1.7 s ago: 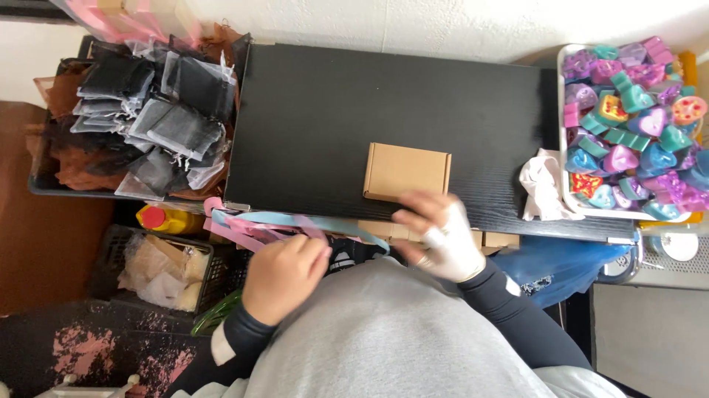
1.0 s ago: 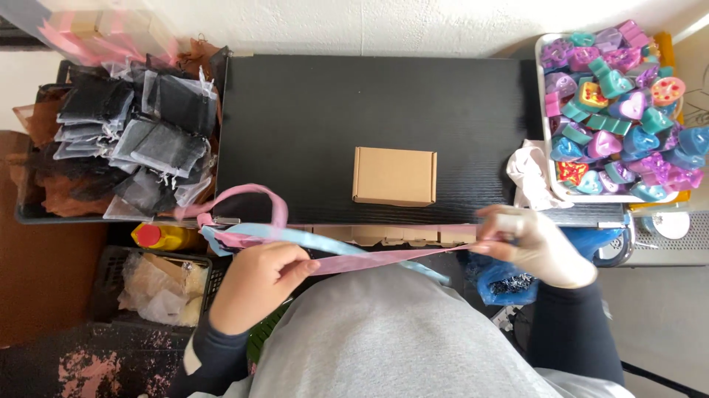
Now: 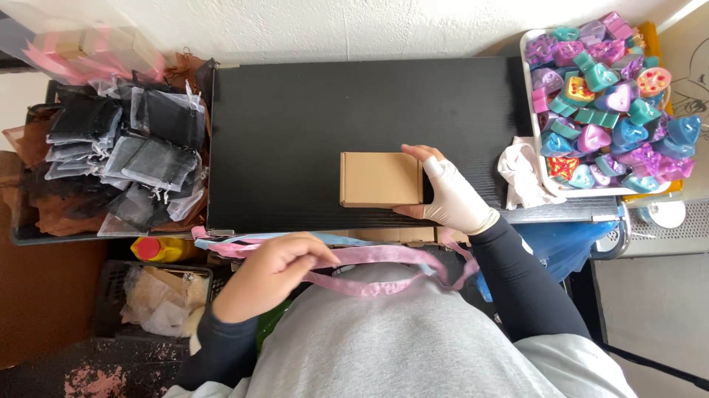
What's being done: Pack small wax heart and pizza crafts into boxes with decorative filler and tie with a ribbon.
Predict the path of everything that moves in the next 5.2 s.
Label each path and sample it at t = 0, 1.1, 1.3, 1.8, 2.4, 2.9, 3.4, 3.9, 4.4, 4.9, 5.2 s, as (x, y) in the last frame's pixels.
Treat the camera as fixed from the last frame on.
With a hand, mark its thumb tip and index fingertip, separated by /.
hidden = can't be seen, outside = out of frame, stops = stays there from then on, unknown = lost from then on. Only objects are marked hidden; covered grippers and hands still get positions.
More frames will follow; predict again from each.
small brown cardboard box: (381, 179) (387, 231) (379, 226) (384, 204) (386, 193) (393, 200) (391, 205) (392, 206) (392, 204) stops
sheer pink ribbon: (377, 256) (345, 261) (425, 223) (429, 202) (394, 241) (440, 191) (457, 193) (462, 193) (459, 201) (435, 186) (385, 225)
left hand: (317, 260)/(329, 260) (364, 222)/(374, 197) (362, 217)/(367, 190) (377, 195)/(337, 155) (420, 262)/(404, 171) (419, 242)/(410, 161) (398, 256)/(427, 199) (394, 255)/(425, 199) (401, 256)/(423, 194) (422, 222)/(422, 188) (412, 211)/(414, 172)
right hand: (400, 212)/(406, 148) (404, 216)/(383, 211) (444, 207)/(445, 224) (442, 194)/(450, 211) (384, 241)/(392, 186) (464, 163)/(450, 174) (515, 159)/(495, 170) (545, 145)/(512, 158) (531, 209)/(537, 141) (341, 259)/(322, 218) (390, 207)/(382, 200)

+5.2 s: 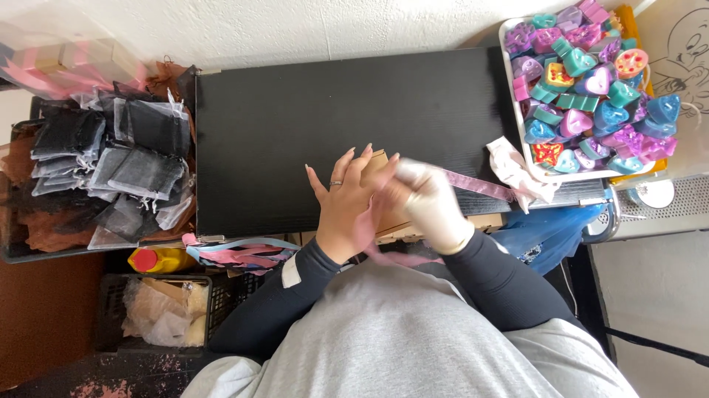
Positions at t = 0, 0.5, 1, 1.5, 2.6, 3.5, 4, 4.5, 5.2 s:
small brown cardboard box: (377, 193) (391, 202) (401, 203) (407, 208) (477, 208) (400, 206) (382, 202) (380, 196) (374, 193)
sheer pink ribbon: (371, 219) (381, 204) (396, 204) (399, 207) (431, 216) (407, 208) (384, 205) (381, 193) (380, 189)
left hand: (397, 203)/(397, 164) (379, 186)/(375, 149) (382, 196)/(382, 169) (381, 195)/(383, 167) (376, 248)/(384, 251) (351, 213)/(366, 191) (371, 206)/(360, 180) (372, 196)/(333, 157) (420, 244)/(412, 215)
right hand: (373, 200)/(365, 194) (395, 175)/(390, 150) (423, 206)/(431, 201) (432, 216)/(435, 228) (462, 197)/(444, 216) (449, 198)/(431, 204) (414, 201)/(417, 197) (416, 178)/(428, 194) (412, 173)/(425, 198)

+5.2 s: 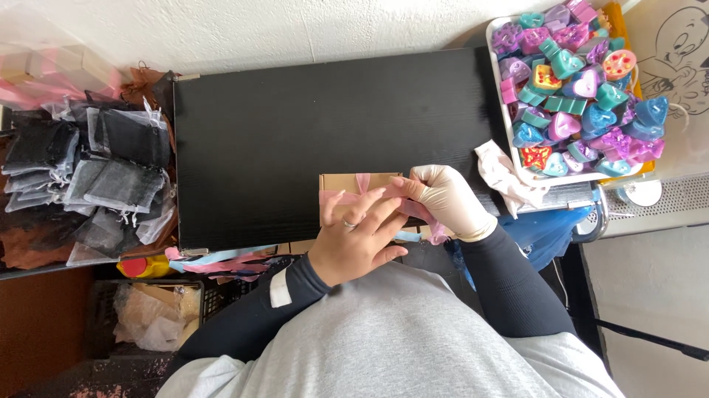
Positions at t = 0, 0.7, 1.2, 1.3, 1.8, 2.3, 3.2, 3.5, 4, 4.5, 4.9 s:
small brown cardboard box: (361, 199) (362, 203) (363, 202) (364, 201) (366, 199) (378, 209) (381, 205) (380, 208) (379, 196) (372, 188) (368, 193)
sheer pink ribbon: (368, 195) (350, 186) (357, 193) (360, 194) (366, 188) (376, 194) (377, 186) (380, 191) (385, 192) (372, 198) (371, 197)
left hand: (409, 250)/(401, 221) (258, 133)/(261, 125) (265, 140)/(246, 144) (335, 183)/(317, 186) (372, 198)/(357, 187) (377, 196)/(369, 200) (377, 199)/(372, 201) (375, 198)/(371, 198) (386, 199)/(373, 192) (365, 218)/(377, 163) (354, 203)/(329, 196)
right hand: (399, 178)/(413, 204) (397, 180)/(410, 205) (399, 179)/(408, 201) (399, 178)/(411, 202) (400, 179)/(409, 202) (402, 165)/(413, 183) (378, 218)/(390, 200) (381, 219)/(389, 210) (484, 316)/(475, 305) (387, 216)/(391, 188) (394, 208)/(394, 186)

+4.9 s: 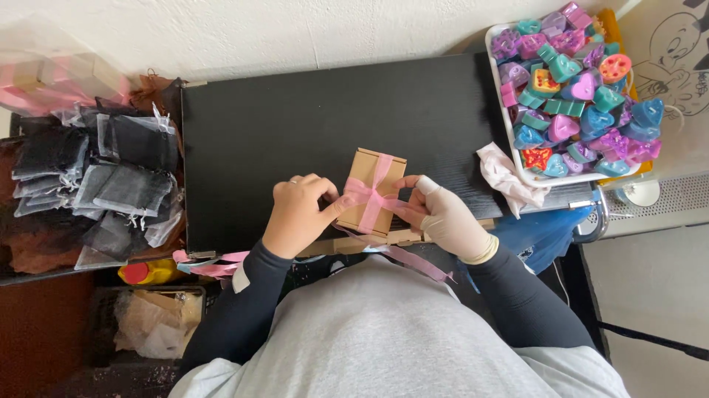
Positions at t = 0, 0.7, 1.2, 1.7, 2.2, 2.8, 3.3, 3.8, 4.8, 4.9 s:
small brown cardboard box: (370, 195) (373, 201) (377, 206) (375, 205) (371, 205) (373, 207) (378, 205) (382, 208) stops
sheer pink ribbon: (372, 198) (373, 205) (375, 209) (370, 209) (362, 216) (372, 208) (376, 205) (377, 208) (383, 215) (384, 215)
left hand: (356, 204)/(332, 198) (339, 210)/(324, 218) (339, 208)/(325, 218) (344, 234)/(329, 244) (355, 242)/(359, 221) (361, 215)/(385, 200) (374, 211)/(376, 200) (374, 215)/(356, 200) (374, 214)/(374, 170) (377, 217)/(377, 173)
right hand: (395, 209)/(395, 187) (411, 208)/(430, 203) (417, 216)/(415, 211) (411, 217)/(392, 204) (409, 239)/(388, 211) (410, 221)/(385, 205) (412, 222)/(391, 208) (426, 220)/(391, 204) (430, 201)/(426, 212) (417, 216)/(417, 223)

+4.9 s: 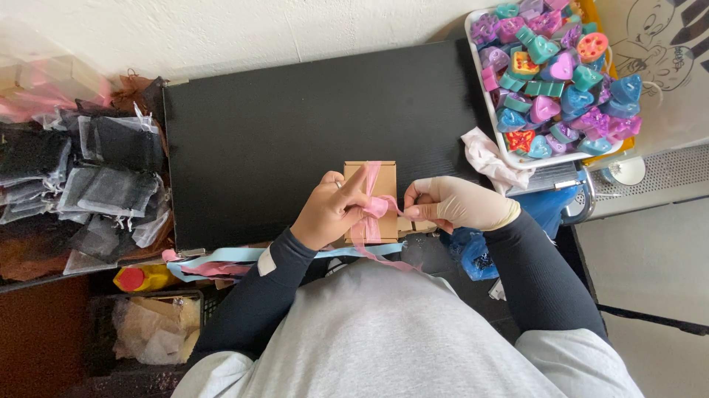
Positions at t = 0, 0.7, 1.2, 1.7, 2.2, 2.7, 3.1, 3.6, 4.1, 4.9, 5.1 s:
left hand: (369, 208)/(365, 163) (364, 207)/(361, 163) (365, 206)/(362, 163) (369, 210)/(370, 168) (370, 208)/(356, 159) (362, 204)/(364, 196) (365, 207)/(374, 204) (370, 202)/(369, 174) (364, 202)/(349, 164) (341, 203)/(325, 178) (339, 202)/(324, 177)
right hand: (408, 204)/(409, 212) (428, 208)/(427, 200) (389, 218)/(401, 208) (412, 201)/(415, 188) (375, 179)/(368, 191) (374, 238)/(400, 239) (384, 203)/(394, 201) (381, 210)/(387, 179) (404, 189)/(405, 195) (412, 201)/(410, 191) (416, 185)/(414, 186)

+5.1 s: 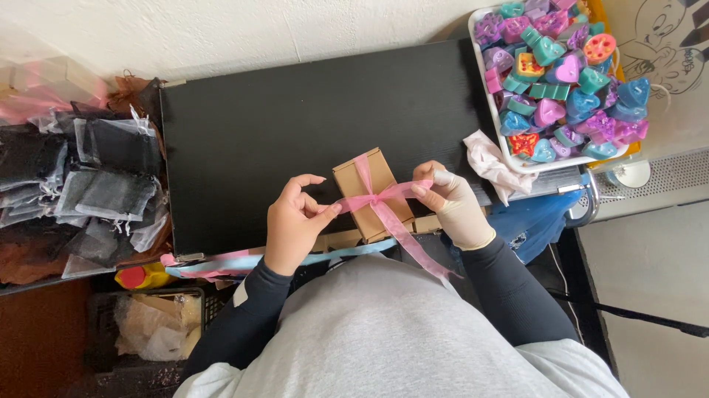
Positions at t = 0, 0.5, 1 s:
right hand: (414, 189)/(413, 189) (421, 192)/(424, 198) (422, 181)/(439, 185)

